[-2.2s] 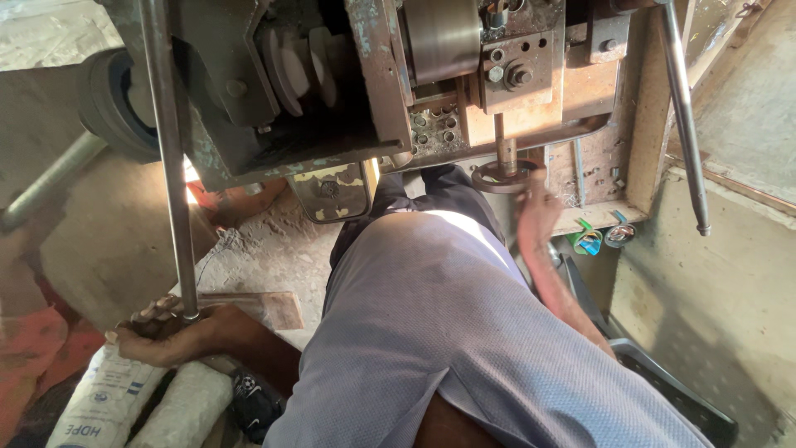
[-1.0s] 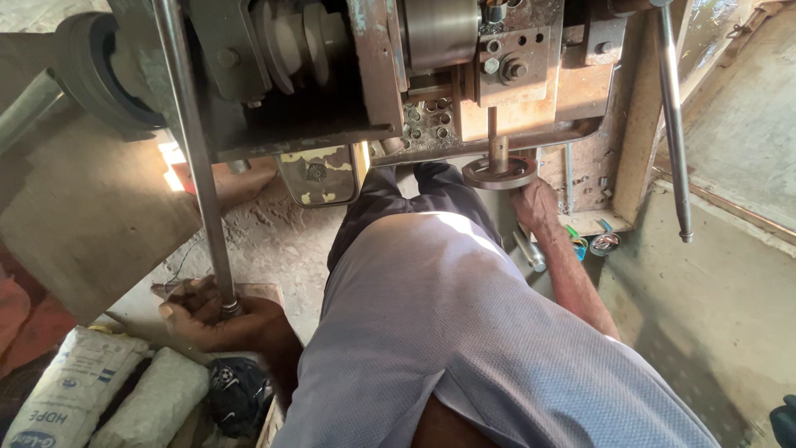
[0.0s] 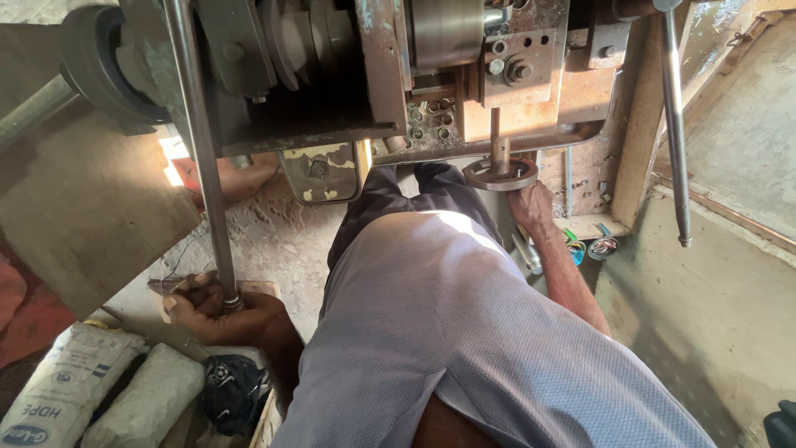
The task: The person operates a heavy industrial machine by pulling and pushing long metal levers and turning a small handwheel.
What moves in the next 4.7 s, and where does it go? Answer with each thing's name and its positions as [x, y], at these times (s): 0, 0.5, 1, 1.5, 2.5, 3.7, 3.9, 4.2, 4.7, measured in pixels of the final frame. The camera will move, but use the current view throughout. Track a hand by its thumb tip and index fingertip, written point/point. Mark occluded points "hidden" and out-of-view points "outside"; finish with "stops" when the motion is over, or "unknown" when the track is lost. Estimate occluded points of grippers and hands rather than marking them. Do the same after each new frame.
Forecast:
long metal lever: [206, 153] [169, 136] [162, 122] [164, 127] [161, 133] [188, 143] [176, 140] [168, 128] [172, 127]
left hand: [219, 284]/[170, 304] [141, 285]/[107, 298] [91, 319]/[116, 287] [105, 309]/[115, 290] [114, 303]/[112, 290] [189, 281]/[130, 312] [170, 277]/[120, 310] [140, 280]/[94, 312] [96, 316]/[121, 283]
right hand: [513, 183]/[519, 162] [487, 173]/[492, 173] [505, 178]/[506, 170] [547, 171]/[521, 168] [573, 169]/[538, 193] [507, 182]/[509, 172] [467, 177]/[470, 185] [518, 194]/[513, 190] [542, 170]/[518, 180]

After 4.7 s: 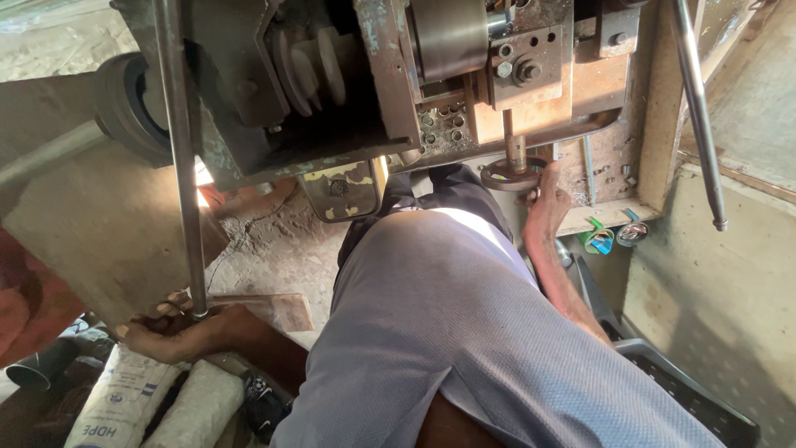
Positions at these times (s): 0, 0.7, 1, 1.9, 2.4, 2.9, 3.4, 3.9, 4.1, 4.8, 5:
long metal lever: [184, 156] [187, 158] [187, 158] [184, 169] [175, 164] [178, 161] [177, 164] [178, 169] [180, 173] [191, 174] [178, 172]
left hand: [125, 339]/[147, 305] [127, 334]/[151, 303] [144, 327]/[148, 308] [172, 301]/[128, 337] [157, 305]/[121, 319] [133, 333]/[135, 311] [127, 345]/[137, 308] [162, 306]/[121, 335] [164, 300]/[125, 331] [192, 296]/[145, 334] [164, 304]/[120, 332]
right hand: [549, 167]/[526, 179] [583, 165]/[545, 180] [586, 163]/[546, 177] [495, 188]/[494, 185] [493, 197]/[495, 191] [509, 187]/[502, 197] [570, 166]/[541, 191] [502, 187]/[494, 207] [506, 179]/[501, 182] [488, 184]/[490, 185] [504, 196]/[503, 200]

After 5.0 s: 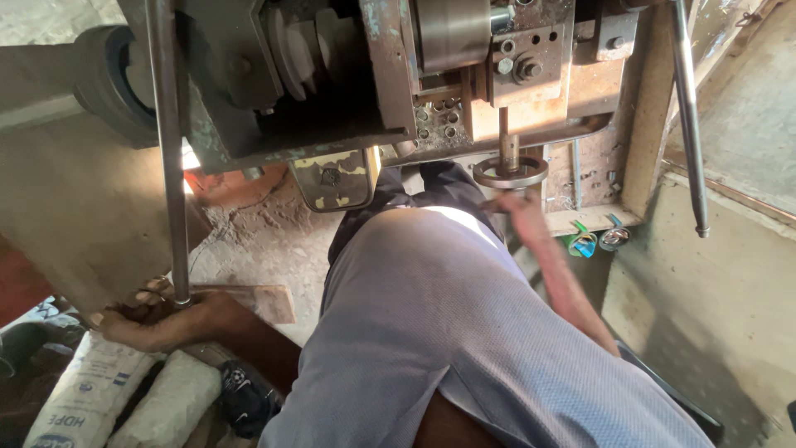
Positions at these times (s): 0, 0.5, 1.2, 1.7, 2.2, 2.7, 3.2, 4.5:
long metal lever: [172, 151] [174, 149] [171, 153] [173, 155] [188, 155] [168, 152] [170, 151] [173, 166]
left hand: [151, 288]/[102, 316] [147, 294]/[106, 311] [149, 293]/[107, 321] [154, 284]/[106, 316] [184, 284]/[134, 319] [142, 298]/[97, 316] [140, 300]/[100, 312] [155, 290]/[108, 324]
right hand: [499, 194]/[497, 198] [530, 175]/[512, 189] [572, 165]/[539, 184] [515, 184]/[510, 185] [509, 177]/[503, 176] [499, 185]/[493, 175] [561, 173]/[526, 179] [484, 192]/[487, 191]

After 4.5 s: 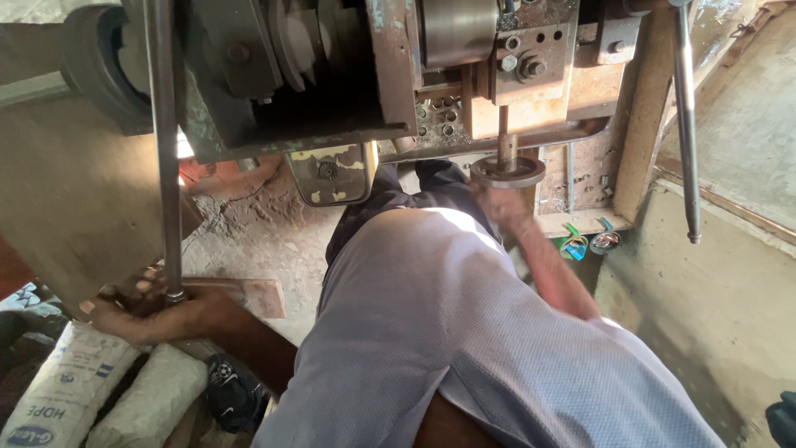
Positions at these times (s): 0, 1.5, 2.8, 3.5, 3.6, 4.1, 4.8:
long metal lever: [167, 149] [165, 138] [182, 143] [166, 133] [168, 132] [162, 135] [167, 140]
left hand: [146, 277]/[96, 311] [135, 292]/[88, 302] [175, 280]/[128, 309] [135, 286]/[94, 303] [142, 281]/[98, 308] [113, 322]/[108, 291] [144, 282]/[100, 311]
right hand: [483, 187]/[486, 186] [570, 169]/[534, 182] [507, 175]/[502, 168] [488, 180]/[486, 175] [488, 185]/[487, 186] [566, 168]/[531, 179] [478, 176]/[474, 179]

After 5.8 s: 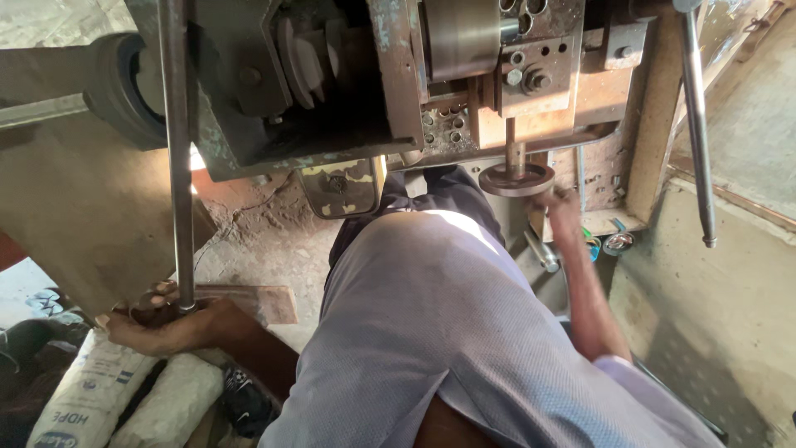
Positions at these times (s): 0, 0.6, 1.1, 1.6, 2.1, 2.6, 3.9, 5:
left hand: [112, 334]/[116, 299] [142, 307]/[107, 313] [150, 301]/[108, 322] [158, 289]/[109, 319] [190, 288]/[139, 322] [132, 316]/[130, 297] [151, 290]/[106, 318] [186, 294]/[139, 330]
right hand: [528, 189]/[519, 187] [559, 171]/[527, 179] [577, 166]/[541, 186] [504, 180]/[502, 181] [509, 184]/[512, 168] [471, 180]/[475, 191] [569, 171]/[535, 195] [518, 177]/[517, 166]

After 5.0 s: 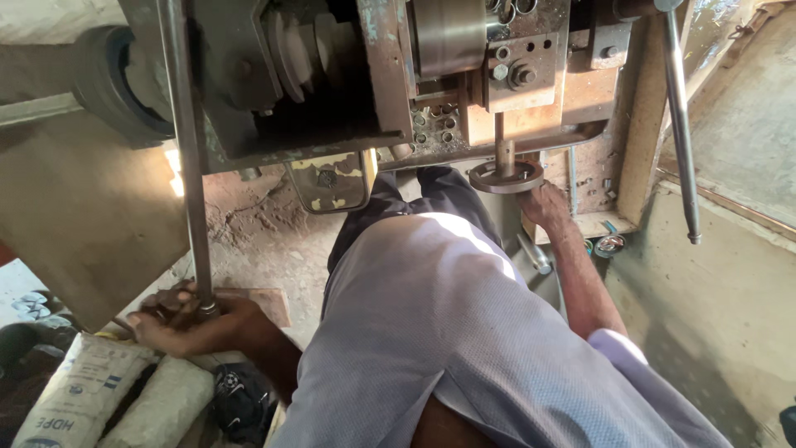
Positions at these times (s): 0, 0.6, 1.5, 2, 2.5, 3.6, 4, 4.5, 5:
long metal lever: [189, 154] [176, 155] [173, 155] [175, 158] [188, 158] [176, 155] [173, 157] [175, 159] [187, 160]
left hand: [184, 290]/[136, 325] [125, 320]/[97, 305] [129, 320]/[101, 305] [154, 290]/[106, 321] [180, 289]/[134, 323] [148, 293]/[108, 316] [149, 299]/[111, 317] [157, 287]/[114, 316] [166, 295]/[117, 318]
right hand: [515, 182]/[515, 172] [503, 193]/[499, 193] [571, 173]/[539, 198] [517, 188]/[510, 192] [505, 182]/[498, 179] [564, 179]/[533, 189] [565, 177]/[533, 195] [523, 196]/[516, 199] [493, 184]/[489, 183]

